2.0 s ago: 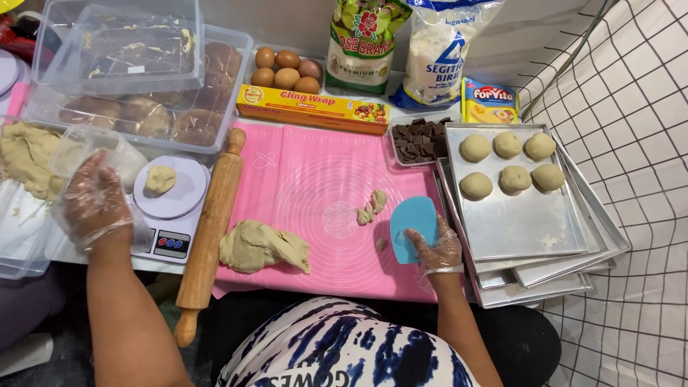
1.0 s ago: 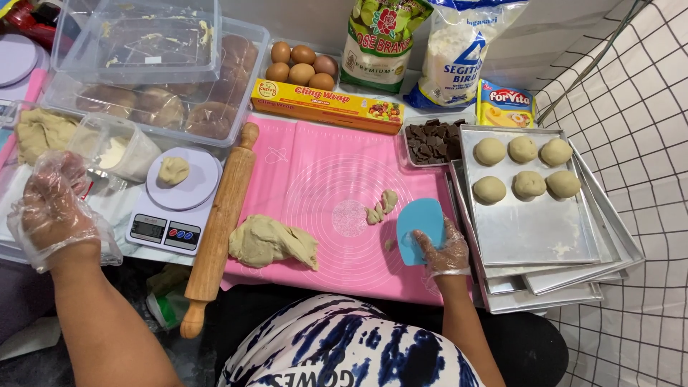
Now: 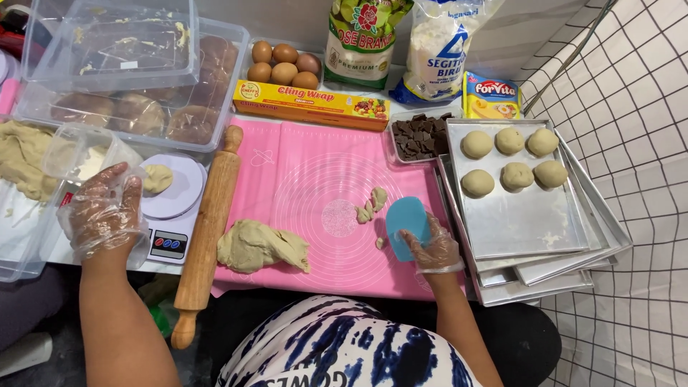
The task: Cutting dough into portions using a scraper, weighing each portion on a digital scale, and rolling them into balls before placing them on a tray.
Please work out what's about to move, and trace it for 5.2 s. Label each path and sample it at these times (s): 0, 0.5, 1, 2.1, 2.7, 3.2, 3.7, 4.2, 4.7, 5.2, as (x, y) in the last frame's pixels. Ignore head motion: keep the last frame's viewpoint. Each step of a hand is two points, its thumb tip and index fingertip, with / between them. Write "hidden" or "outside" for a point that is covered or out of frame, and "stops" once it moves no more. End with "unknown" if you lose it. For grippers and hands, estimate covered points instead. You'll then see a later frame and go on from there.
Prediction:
blue plastic dough scraper: (407, 227) (393, 233) (384, 233) (376, 224) (372, 235) (388, 222) (405, 216) (407, 216) (406, 216) (401, 224)
tiny bit of dough: (380, 243) (380, 243) hidden hidden hidden (360, 237) hidden hidden hidden hidden
left hand: (134, 179)/(128, 171) (162, 181)/(155, 173) (339, 259)/(343, 241) (362, 253)/(356, 221) (364, 242)/(357, 238) (360, 246)/(357, 241) (190, 190)/(187, 180) (162, 177)/(158, 172) (169, 171)/(145, 158) (321, 221)/(315, 194)
right hand: (404, 236)/(419, 218) (396, 245)/(388, 239) (384, 247)/(390, 224) (372, 234)/(387, 211) (371, 243)/(383, 230) (381, 232)/(398, 219) (402, 225)/(400, 223) (403, 224)/(402, 222) (400, 224)/(400, 222) (397, 231)/(417, 208)

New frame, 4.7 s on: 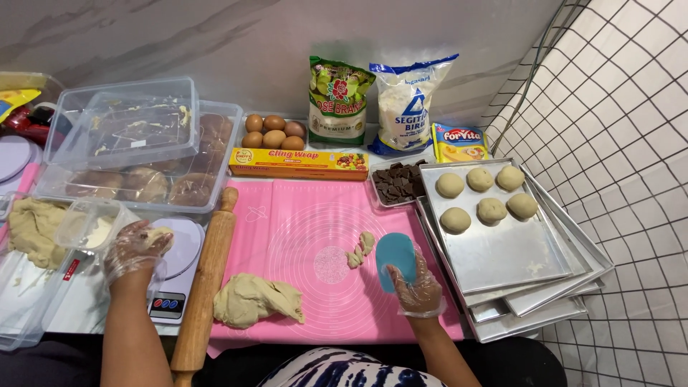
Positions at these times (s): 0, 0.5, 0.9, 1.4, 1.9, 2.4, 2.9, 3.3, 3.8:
blue plastic dough scraper: (396, 260) (392, 268) (377, 280) (410, 264) (435, 260) (436, 260) (430, 262) stops
left hand: (171, 236)/(150, 226) (312, 271)/(307, 246) (367, 292)/(368, 284) (303, 291)/(349, 263) (316, 253)/(338, 248) (357, 263)/(358, 262) (352, 252)/(350, 257) (354, 234)/(360, 240) (361, 254)/(368, 244)
right hand: (393, 268)/(390, 266) (388, 275)/(406, 251) (376, 284)/(382, 259) (408, 267)/(422, 246) (427, 257)/(453, 245) (427, 258)/(452, 246) (427, 265)/(444, 249) stops

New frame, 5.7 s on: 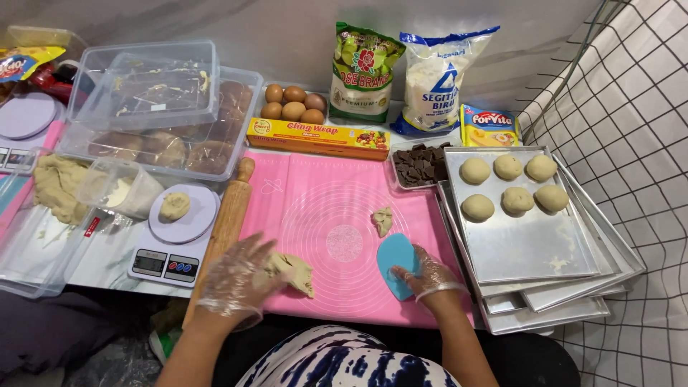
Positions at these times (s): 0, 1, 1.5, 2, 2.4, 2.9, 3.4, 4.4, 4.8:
large lump of dough: (279, 273) (267, 265) (263, 272) (277, 272) (277, 267) (259, 253) (272, 254) (355, 277) (347, 277)
left hand: (288, 278)/(272, 237) (327, 269)/(324, 247) (314, 272)/(301, 232) (289, 289)/(266, 262) (311, 282)/(282, 250) (308, 265)/(315, 267) (290, 284)/(295, 277) (347, 278)/(353, 231) (247, 183)/(246, 157)

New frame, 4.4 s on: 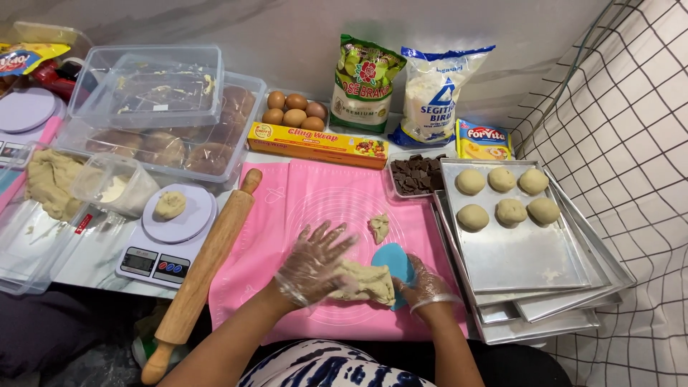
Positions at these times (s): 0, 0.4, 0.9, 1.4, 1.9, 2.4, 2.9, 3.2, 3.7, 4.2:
wooden rolling pin: (206, 268) (206, 268) (206, 268) (206, 268) (206, 268) (206, 268) (206, 268) (206, 268) (201, 266) (205, 243)
left hand: (347, 279)/(354, 233) (247, 184)/(247, 158) (260, 174)/(254, 172) (257, 154)/(250, 157) (272, 272)/(266, 279) (223, 313)/(212, 316) (216, 305)/(209, 310) (203, 307)/(209, 312) (189, 341)/(153, 317) (204, 332)/(175, 308)

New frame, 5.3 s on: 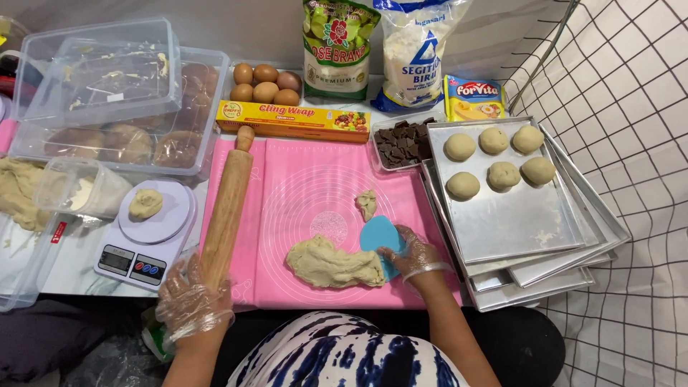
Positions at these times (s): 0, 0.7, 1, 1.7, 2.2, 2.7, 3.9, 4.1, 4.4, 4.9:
blue plastic dough scraper: (382, 244) (383, 247) (383, 247) (381, 244) (381, 243) (381, 245) (369, 244) (358, 236) (364, 225) (381, 253)
small clump of dough scraps: (365, 203) (373, 206) (367, 208) (331, 184) (336, 177) (324, 194) hidden hidden hidden hidden
wooden rolling pin: (226, 220) (209, 225) stops
left hand: (230, 279)/(198, 253) (372, 213)/(372, 204) (375, 225)/(372, 214) (331, 154)/(340, 166) (327, 172)/(333, 153) (326, 181)/(325, 159) (367, 266)/(357, 260) (371, 271)/(361, 264) (364, 258)/(354, 253) (359, 260)/(346, 258)
right hand: (378, 249)/(394, 227) (387, 242)/(392, 231) (386, 243)/(390, 232) (382, 238)/(388, 231) (384, 238)/(389, 230) (385, 239)/(390, 230) (378, 278)/(381, 253) (364, 264)/(366, 246) (356, 248)/(368, 237) (381, 274)/(390, 261)

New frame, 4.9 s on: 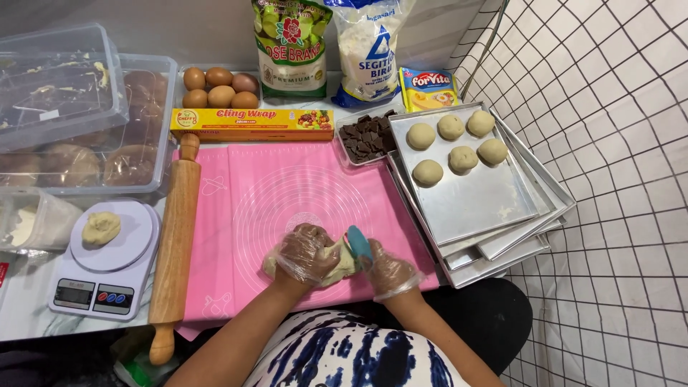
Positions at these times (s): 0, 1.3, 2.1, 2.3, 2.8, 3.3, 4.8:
blue plastic dough scraper: (359, 246) (373, 226) (391, 213) (387, 215) (373, 216) stops
large lump of dough: (308, 263) (327, 268) stops
small clump of dough scraps: hidden (308, 223) (314, 233) (300, 238) (311, 216) hidden (373, 241)
left hand: (338, 256)/(325, 255) (330, 233)/(322, 205) (317, 231)/(311, 216) (302, 235)/(300, 224) (253, 207)/(290, 188) (295, 224)/(345, 207) (361, 260)/(358, 242)
right hand: (362, 267)/(368, 253) (371, 220)/(374, 219) (388, 204)/(397, 204) (382, 206)/(391, 205) (370, 220)/(383, 209) (352, 259)/(354, 220) (363, 244)/(392, 219)

